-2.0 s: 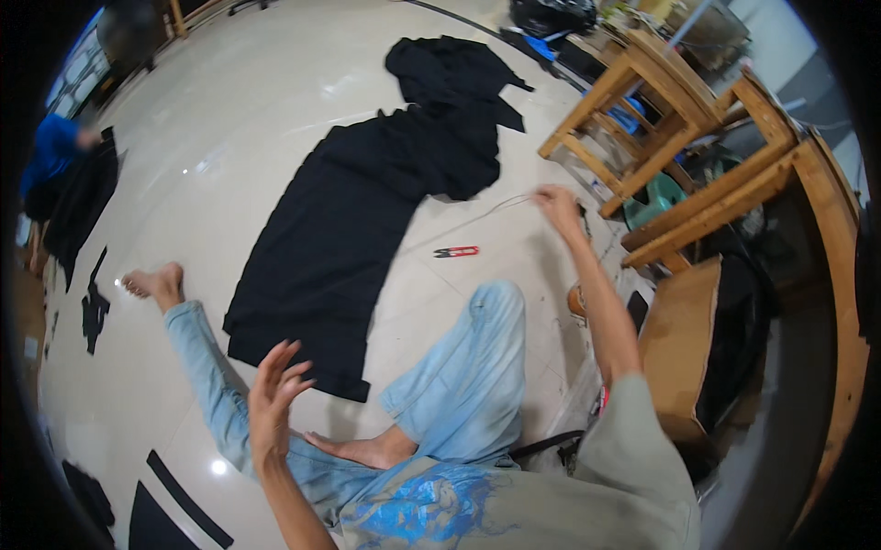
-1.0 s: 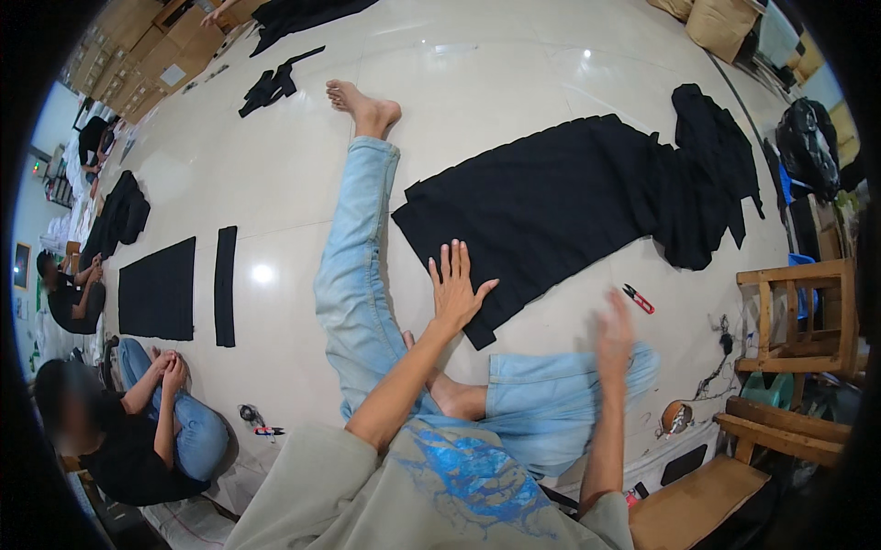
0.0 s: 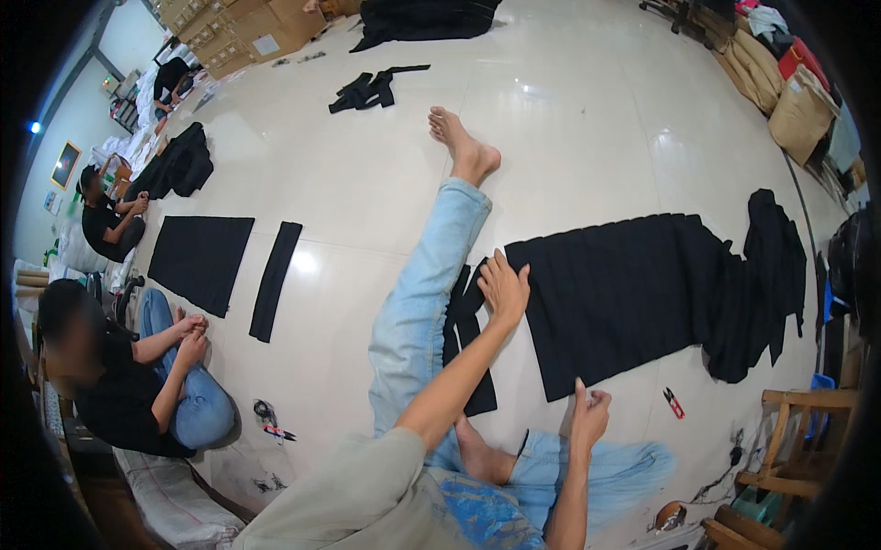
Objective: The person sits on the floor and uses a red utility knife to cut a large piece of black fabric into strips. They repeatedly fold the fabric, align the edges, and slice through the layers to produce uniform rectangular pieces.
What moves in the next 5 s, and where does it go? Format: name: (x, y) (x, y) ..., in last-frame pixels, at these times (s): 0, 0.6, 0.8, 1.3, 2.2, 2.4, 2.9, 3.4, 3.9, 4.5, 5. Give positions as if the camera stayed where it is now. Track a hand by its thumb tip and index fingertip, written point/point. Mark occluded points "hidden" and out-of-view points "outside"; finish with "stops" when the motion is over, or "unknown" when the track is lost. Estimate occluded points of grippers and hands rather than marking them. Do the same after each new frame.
large black fabric: (626, 296) (624, 300) (624, 300) (611, 305) (614, 302) (615, 302) (612, 306) (612, 308) (612, 308) (613, 312) (610, 316)
left hand: (533, 270)/(501, 252) (522, 265)/(503, 249) (527, 255)/(507, 251) (512, 251)/(499, 246) (544, 397)/(549, 382) (541, 389)/(546, 382) (543, 377)/(547, 377) (542, 385)/(549, 382) (544, 389)/(552, 384) stops
right hand: (576, 388)/(587, 395) (578, 385)/(573, 401) (572, 384)/(566, 395) (570, 386)/(559, 395) (545, 401)/(545, 392) (552, 398)/(554, 393) (559, 391)/(562, 387) (557, 393)/(560, 389) (559, 400)/(564, 396) (555, 399)/(560, 393) (568, 404)/(566, 401)

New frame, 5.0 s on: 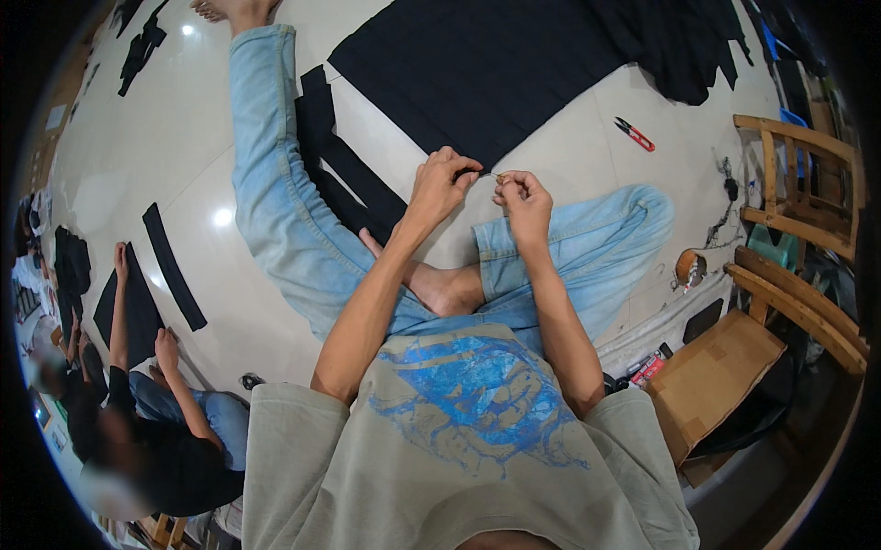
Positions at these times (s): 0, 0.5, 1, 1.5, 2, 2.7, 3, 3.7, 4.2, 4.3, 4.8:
large black fabric: (496, 58) (500, 63) (517, 45) stops
long black thread: (494, 175) (512, 192) (499, 187) (554, 231) (499, 196) (572, 224) (575, 238) (528, 169) (582, 257) (583, 250) (533, 182)
left hand: (476, 177)/(477, 168) (477, 167)/(473, 169) (451, 80)/(417, 49) (448, 80)/(410, 50) (428, 60)/(386, 34) stops
right hand: (506, 179)/(502, 176) (534, 194)/(525, 194) (508, 196)/(513, 206) (612, 274)/(605, 278) (493, 212)/(513, 221) (662, 288)/(656, 295) (662, 278)/(656, 290) (576, 166)/(556, 184) (678, 305)/(671, 329) (677, 296)/(669, 317) (539, 191)/(538, 191)

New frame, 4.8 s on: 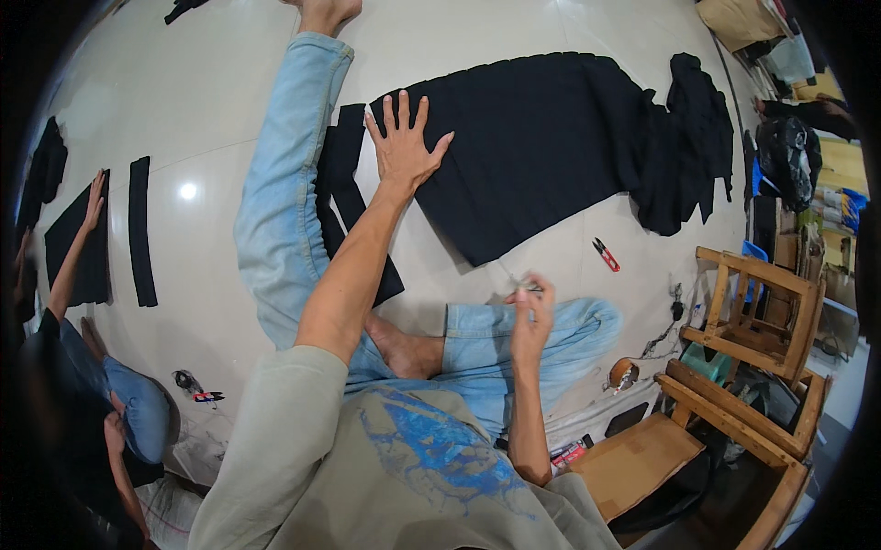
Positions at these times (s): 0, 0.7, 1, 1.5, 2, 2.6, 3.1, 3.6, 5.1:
long black thread: (512, 279) (520, 334) (514, 308) (509, 269) (512, 336) (476, 293) (507, 301) (517, 332) (518, 324)
right hand: (516, 289)/(512, 287) (589, 387)/(581, 401) (549, 329)/(559, 316) (533, 271)/(514, 282) (549, 342)/(538, 356) (480, 304)/(488, 312) (553, 292)/(537, 314) (571, 358)/(556, 382) (561, 333)/(548, 356)

